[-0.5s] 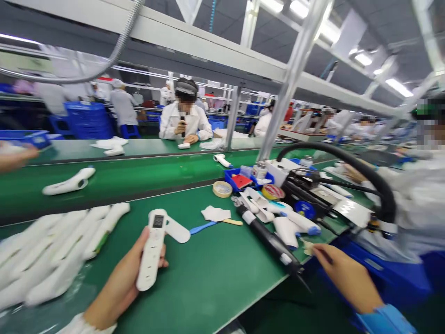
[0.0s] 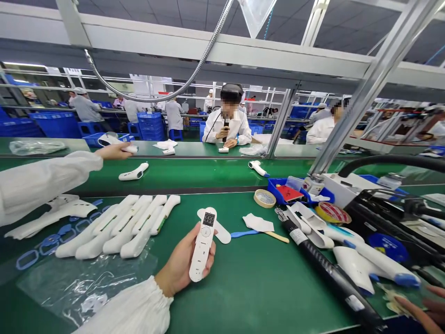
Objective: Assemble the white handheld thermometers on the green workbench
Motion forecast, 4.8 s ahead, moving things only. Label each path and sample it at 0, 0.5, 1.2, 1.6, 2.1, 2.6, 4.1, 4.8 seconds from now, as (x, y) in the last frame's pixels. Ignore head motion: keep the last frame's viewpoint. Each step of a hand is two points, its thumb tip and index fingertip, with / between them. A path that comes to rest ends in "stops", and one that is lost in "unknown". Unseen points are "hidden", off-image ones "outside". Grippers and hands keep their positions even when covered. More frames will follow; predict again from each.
left hand: (201, 223)/(217, 229) (202, 223)/(218, 229) (204, 223)/(211, 238) (206, 222)/(210, 240) (201, 221)/(216, 231) (202, 222)/(216, 234) (212, 229)/(213, 246) (213, 230)/(213, 246)

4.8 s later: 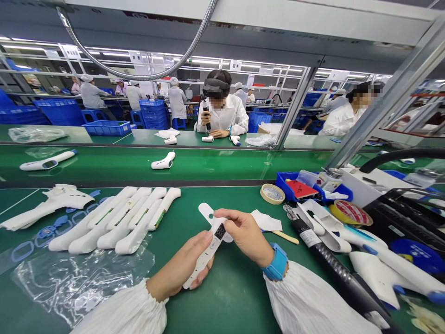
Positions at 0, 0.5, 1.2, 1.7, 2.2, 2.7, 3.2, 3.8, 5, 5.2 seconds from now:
white handheld thermometer: (207, 249) (205, 233) (209, 232) (207, 229) (209, 230) (205, 240) (208, 245) (207, 246) (208, 241) (209, 241)
right hand: (222, 221)/(213, 215) (221, 213)/(221, 217) (223, 218)/(226, 225) (220, 216)/(219, 222) (221, 217)/(224, 224) (220, 215)/(225, 220) (219, 216)/(212, 207) stops

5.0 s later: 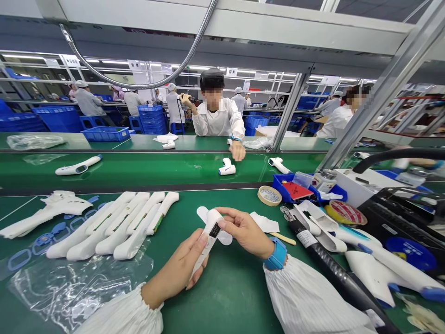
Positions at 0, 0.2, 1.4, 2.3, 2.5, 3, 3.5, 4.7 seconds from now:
white handheld thermometer: (206, 244) (207, 243) (206, 245) (206, 235) (206, 234) (200, 233) (203, 230) (167, 218)
left hand: (209, 233)/(209, 252) (210, 234)/(210, 252) (209, 231)/(209, 253) (210, 237)/(212, 239) (208, 236)/(208, 237) (202, 226)/(205, 243) (207, 234)/(210, 236) (175, 207)/(185, 219)
right hand: (217, 221)/(211, 210) (217, 221)/(211, 212) (225, 221)/(224, 231) (222, 222)/(225, 231) (225, 218)/(228, 228) (219, 213)/(217, 213) (216, 215)/(218, 219) (225, 213)/(228, 219)

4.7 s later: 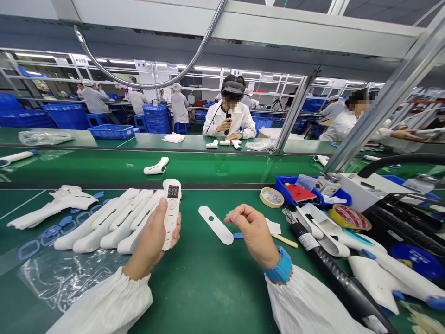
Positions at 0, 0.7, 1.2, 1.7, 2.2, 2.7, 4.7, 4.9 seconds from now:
white handheld thermometer: (170, 214) (196, 238) (200, 236) (199, 235) (190, 237) stops
left hand: (179, 204)/(188, 217) (195, 216)/(214, 223) (198, 217)/(212, 233) (196, 216)/(210, 229) (196, 217)/(202, 226) (201, 222)/(199, 226) (197, 224)/(197, 222) (197, 224)/(196, 221)
right hand: (227, 212)/(231, 218) (231, 207)/(227, 207) (230, 209)/(223, 206) (224, 213)/(223, 209) stops

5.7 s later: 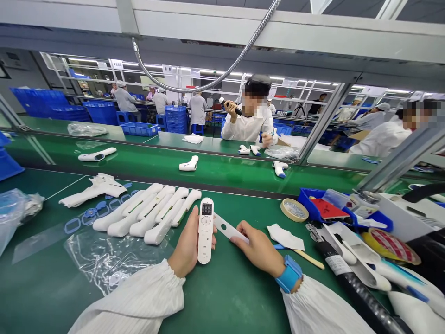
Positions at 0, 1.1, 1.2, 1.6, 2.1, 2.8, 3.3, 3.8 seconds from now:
white oval faceplate with round hole: (229, 231) (236, 220) (236, 219) (240, 221) (239, 221) (240, 224) (262, 216) (265, 209)
right hand: (234, 235)/(239, 237) (237, 224)/(236, 223) (236, 224)/(236, 223) (234, 227)/(238, 225) (231, 229)/(236, 227) (240, 221)/(242, 212) (252, 217)/(263, 204) (245, 220)/(243, 211)

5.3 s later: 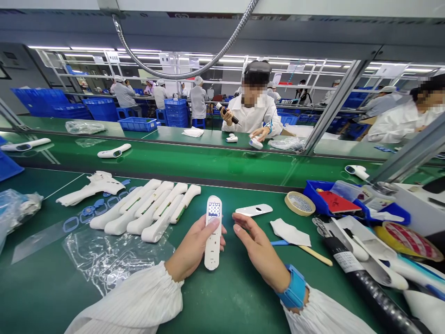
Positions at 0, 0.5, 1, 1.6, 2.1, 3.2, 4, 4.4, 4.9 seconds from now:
white handheld thermometer: (213, 233) (214, 234) (214, 234) (217, 237) (224, 247) (227, 251) (225, 248) (223, 248) (220, 248)
left hand: (220, 216)/(222, 223) (221, 217)/(223, 222) (222, 219)/(224, 222) (226, 224)/(227, 229) (235, 235)/(236, 234) (240, 241)/(236, 231) (241, 237)/(234, 229) (240, 237)/(232, 224) (235, 233)/(230, 227)
right hand: (234, 223)/(232, 213) (234, 224)/(231, 214) (234, 225)/(231, 214) (235, 226)/(233, 214) (235, 230)/(232, 214) (235, 226)/(228, 222) (249, 221)/(245, 211) (348, 214)/(350, 214) (403, 235)/(399, 243)

